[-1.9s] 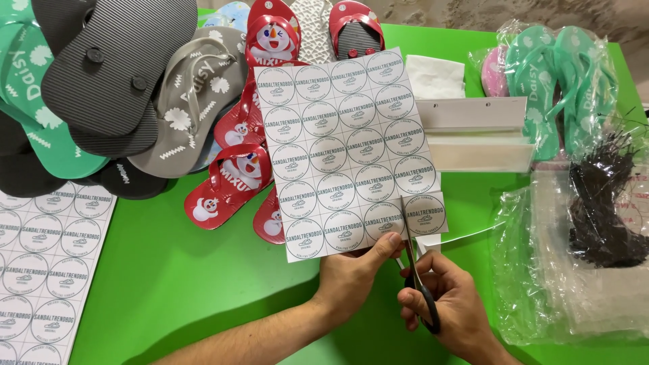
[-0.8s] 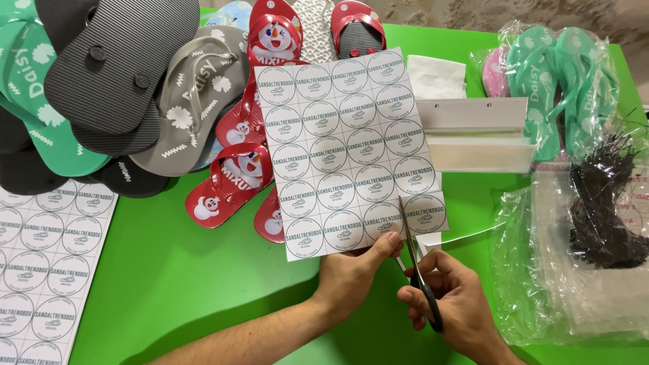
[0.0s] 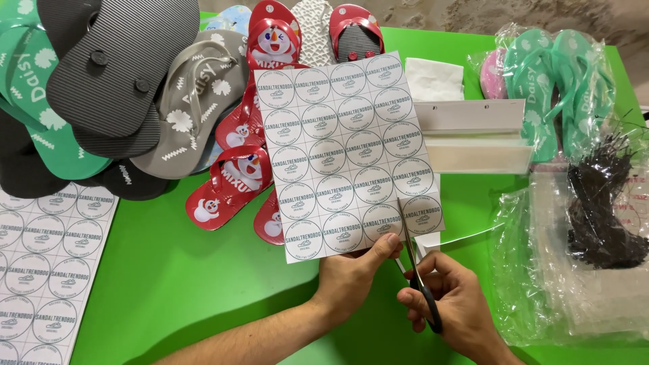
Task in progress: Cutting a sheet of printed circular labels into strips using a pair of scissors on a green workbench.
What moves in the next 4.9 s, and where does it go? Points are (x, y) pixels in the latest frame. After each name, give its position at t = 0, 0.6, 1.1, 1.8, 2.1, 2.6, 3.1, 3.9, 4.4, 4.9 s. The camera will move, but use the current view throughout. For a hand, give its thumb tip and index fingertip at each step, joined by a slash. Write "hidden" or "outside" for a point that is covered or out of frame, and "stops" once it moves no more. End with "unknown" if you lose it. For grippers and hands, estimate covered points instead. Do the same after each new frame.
sheet of printed circular labels: (345, 156) (341, 155) (334, 155) (336, 153) (340, 157) (350, 153) (337, 152) (356, 159) stops
black-handled scissors: (415, 270) (417, 274) (459, 249) (447, 254) (446, 253) (428, 290) (428, 305) (408, 283) stops
left hand: (394, 237)/(395, 243) (388, 234)/(391, 239) (377, 239)/(389, 245) (364, 234)/(368, 254) (334, 227)/(360, 208) (370, 230)/(370, 232) (368, 226)/(352, 197) (383, 239)/(377, 216) stops
right hand: (399, 295)/(416, 287) (401, 301)/(419, 288) (427, 277)/(445, 243) (420, 280)/(425, 252) (420, 280)/(425, 253) (418, 330)/(414, 304) (427, 344)/(421, 322) (398, 314)/(395, 291) stops

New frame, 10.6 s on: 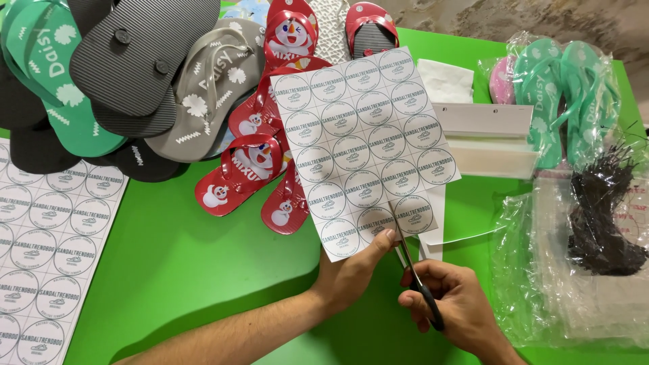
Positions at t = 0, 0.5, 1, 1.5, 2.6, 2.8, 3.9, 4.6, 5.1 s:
sheet of printed circular labels: (366, 152) (366, 152) (379, 144) (379, 147) (378, 142) (372, 144) (378, 152) stops
black-handled scissors: (411, 269) (411, 268) (423, 266) (426, 261) (421, 279) (414, 283) (411, 275) stops
left hand: (392, 228)/(387, 205) (393, 229)/(388, 204) (355, 227)/(360, 201) (373, 218)/(374, 207) (370, 211)/(359, 188) (385, 222)/(378, 197) (391, 234)/(381, 212) stops
right hand: (398, 298)/(406, 291) (398, 296)/(407, 292) (406, 289)/(413, 282) (409, 286)/(416, 277) (422, 313)/(407, 290) (415, 316)/(400, 292) (405, 308)/(399, 287) (408, 308)/(400, 289) (407, 309)/(401, 292)

